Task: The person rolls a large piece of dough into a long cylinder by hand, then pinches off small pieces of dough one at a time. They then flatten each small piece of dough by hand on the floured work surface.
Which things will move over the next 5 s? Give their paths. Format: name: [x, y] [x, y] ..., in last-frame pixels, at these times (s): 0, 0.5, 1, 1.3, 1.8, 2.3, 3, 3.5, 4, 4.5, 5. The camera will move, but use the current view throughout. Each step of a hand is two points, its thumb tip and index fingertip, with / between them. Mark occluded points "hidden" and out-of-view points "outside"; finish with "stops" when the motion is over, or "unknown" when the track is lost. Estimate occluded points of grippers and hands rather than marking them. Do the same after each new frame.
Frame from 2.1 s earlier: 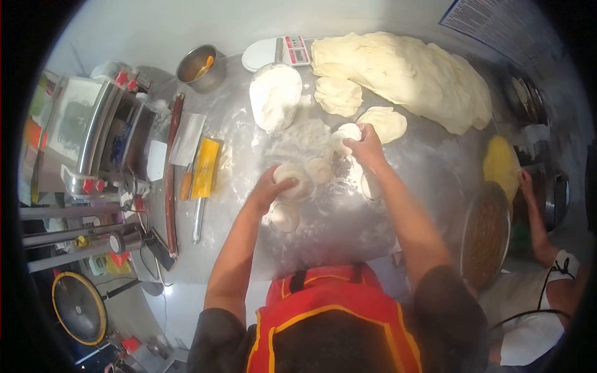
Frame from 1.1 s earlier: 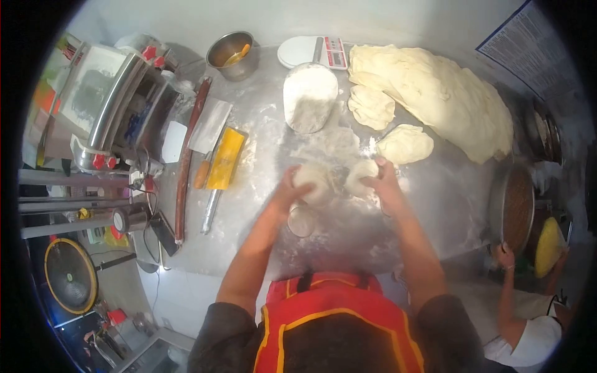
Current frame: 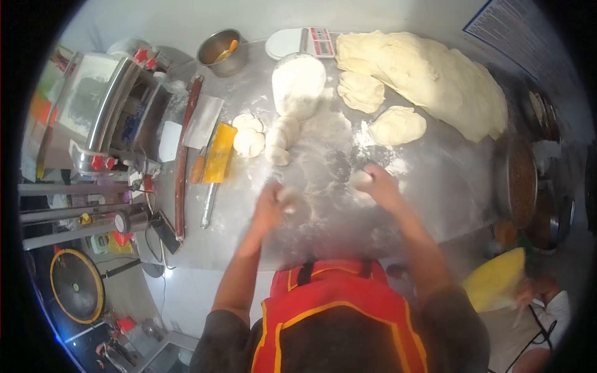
large dough portion: [397, 126] [392, 127] [390, 165] [400, 176] [375, 208] [374, 185] [368, 179] [384, 184] [380, 215] [382, 199] [379, 192]
round dough ball: [286, 199] [253, 158] stops
round dough ball: [361, 179] [276, 156] stops
left hand: [285, 198]/[281, 188] [260, 195]/[254, 187] [369, 178]/[377, 156] [390, 179]/[389, 161] [376, 207]/[370, 197] [375, 165]/[371, 161] [360, 164]/[354, 161] [367, 173]/[365, 161] [366, 219]/[368, 208] [361, 182]/[355, 180] [359, 176]/[354, 171]
right hand: [356, 187]/[362, 173] [397, 116]/[410, 104] [403, 178]/[412, 160] [407, 183]/[413, 166] [388, 203]/[388, 202] [387, 164]/[387, 159] [374, 163]/[374, 165] [378, 174]/[380, 174] [360, 219]/[370, 211] [376, 187]/[381, 186] [368, 175]/[381, 163]

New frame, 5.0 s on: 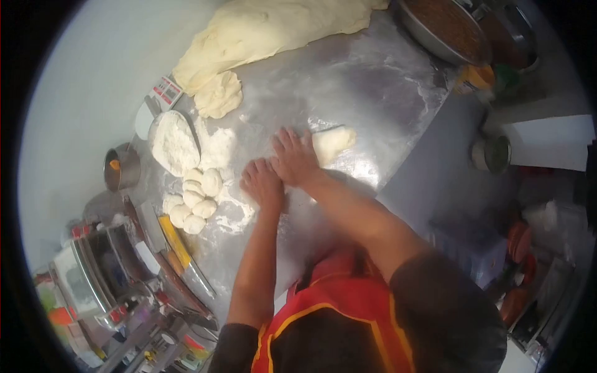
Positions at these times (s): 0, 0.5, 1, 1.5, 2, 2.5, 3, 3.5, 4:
large dough portion: [303, 160] [312, 174] [305, 162] [297, 155] [282, 176] [287, 175] [278, 153] [280, 155] [286, 170]
left hand: [272, 165]/[266, 164] [313, 184]/[295, 167] [301, 179]/[298, 160] [279, 131]/[263, 121] [280, 194]/[261, 183] [285, 193]/[276, 180] [269, 144]/[253, 131] [259, 143]/[239, 134] [272, 189]/[252, 171]
right hand: [274, 159]/[277, 137] [325, 174]/[322, 145] [326, 166]/[318, 149] [288, 132]/[284, 110] [287, 183]/[277, 159] [301, 192]/[290, 171] [272, 140]/[267, 117] [279, 132]/[271, 109] [313, 153]/[297, 131]

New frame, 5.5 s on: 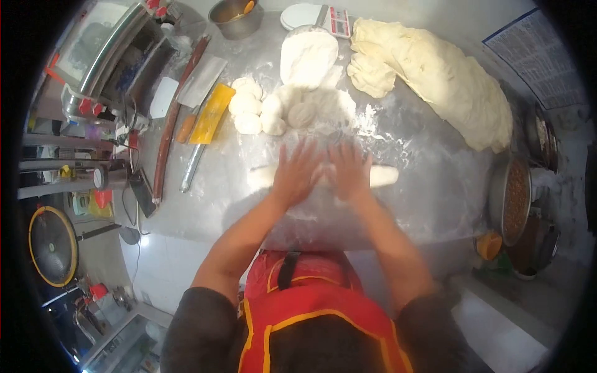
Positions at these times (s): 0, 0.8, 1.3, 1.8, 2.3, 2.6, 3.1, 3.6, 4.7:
large dough portion: [324, 176] [336, 194] [326, 191] [327, 195] [321, 191] [326, 191] [322, 191] [322, 190] [311, 186]
left hand: [320, 174]/[321, 151] [348, 192]/[349, 172] [336, 172]/[326, 152] [304, 203]/[311, 182] [374, 205]/[375, 183] [381, 203]/[381, 185] [374, 201]/[373, 189] [379, 200]/[379, 183] [370, 187]/[359, 171]
right hand: [326, 171]/[334, 146] [392, 156]/[402, 137] [349, 192]/[343, 175] [375, 207]/[382, 183] [377, 205]/[380, 184] [378, 197]/[377, 182] [376, 198]/[377, 188] [376, 195]/[371, 181] [385, 152]/[393, 142]

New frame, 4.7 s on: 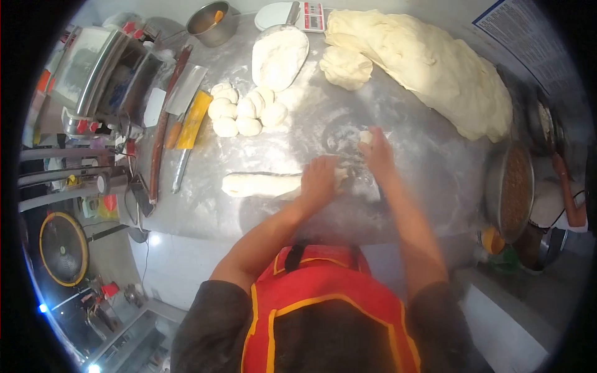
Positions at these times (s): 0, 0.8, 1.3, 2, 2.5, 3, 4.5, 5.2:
large dough portion: [284, 184] [283, 187] [273, 184] [273, 187] [264, 183] [262, 184] [255, 185] [248, 186]
small dough piece: hidden hidden hidden hidden hidden [309, 177] [352, 167] [352, 167]
small dough piece: hidden hidden hidden hidden hidden hidden [291, 184] [313, 140]
left hand: [344, 183]/[332, 167] [331, 195]/[328, 189] [324, 186]/[313, 169] [319, 189]/[315, 185] [314, 178]/[302, 163] [305, 190]/[303, 174] [294, 192]/[291, 180] [275, 193]/[266, 173]
right hand: [361, 146]/[370, 135] [332, 194]/[336, 186] [363, 175]/[373, 159] [318, 189]/[317, 179] [336, 151]/[344, 133] [297, 188]/[301, 171] [286, 190]/[288, 176] [311, 141]/[316, 127]

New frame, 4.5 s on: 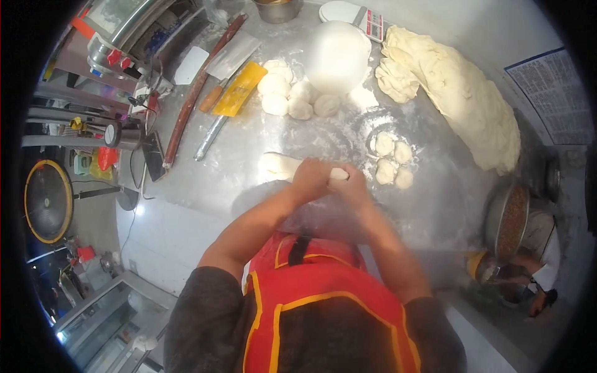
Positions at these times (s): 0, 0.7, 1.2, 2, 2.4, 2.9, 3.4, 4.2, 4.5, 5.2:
small dough piece: [340, 174] [363, 139] stops
small dough piece: hidden hidden [332, 175] [360, 165] [365, 170] stops
small dough piece: hidden hidden hidden hidden [322, 170] [332, 175] [338, 134] [343, 138] stops
small dough piece: hidden hidden hidden hidden hidden hidden hidden [324, 181] [343, 164] [343, 169]
left hand: [334, 183]/[334, 172] [314, 181]/[311, 160] [327, 185]/[326, 169] [312, 178]/[307, 154] [318, 183]/[315, 165] [314, 175]/[313, 173] [297, 175]/[291, 158] [312, 182]/[306, 182] [304, 171]/[295, 156] [304, 184]/[298, 166]
right hand: [331, 180]/[332, 167] [358, 139]/[365, 128] [322, 180]/[327, 167] [356, 176]/[364, 159] [310, 178]/[313, 161] [324, 178]/[323, 169] [326, 146]/[336, 126] [314, 186]/[317, 176] [332, 172]/[343, 156] [294, 179]/[295, 167]

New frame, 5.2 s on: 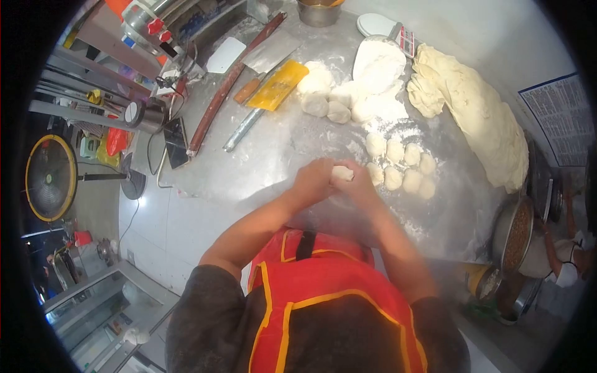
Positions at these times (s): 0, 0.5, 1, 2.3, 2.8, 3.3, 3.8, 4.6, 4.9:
large dough portion: [332, 173] [330, 174] [308, 156] [343, 172] stops
small dough piece: [343, 173] [344, 174] [358, 141] [354, 137] stops
left hand: [339, 185]/[335, 167] [332, 182]/[332, 178] [322, 159]/[316, 164] [293, 144]/[287, 135] stops
right hand: [332, 179]/[333, 167] [335, 180]/[338, 169] [349, 148]/[356, 131] [390, 104]/[402, 93] [377, 84]/[377, 78] [423, 157]/[421, 151] [439, 171]/[436, 164] [424, 177]/[428, 173] [380, 102]/[389, 90]

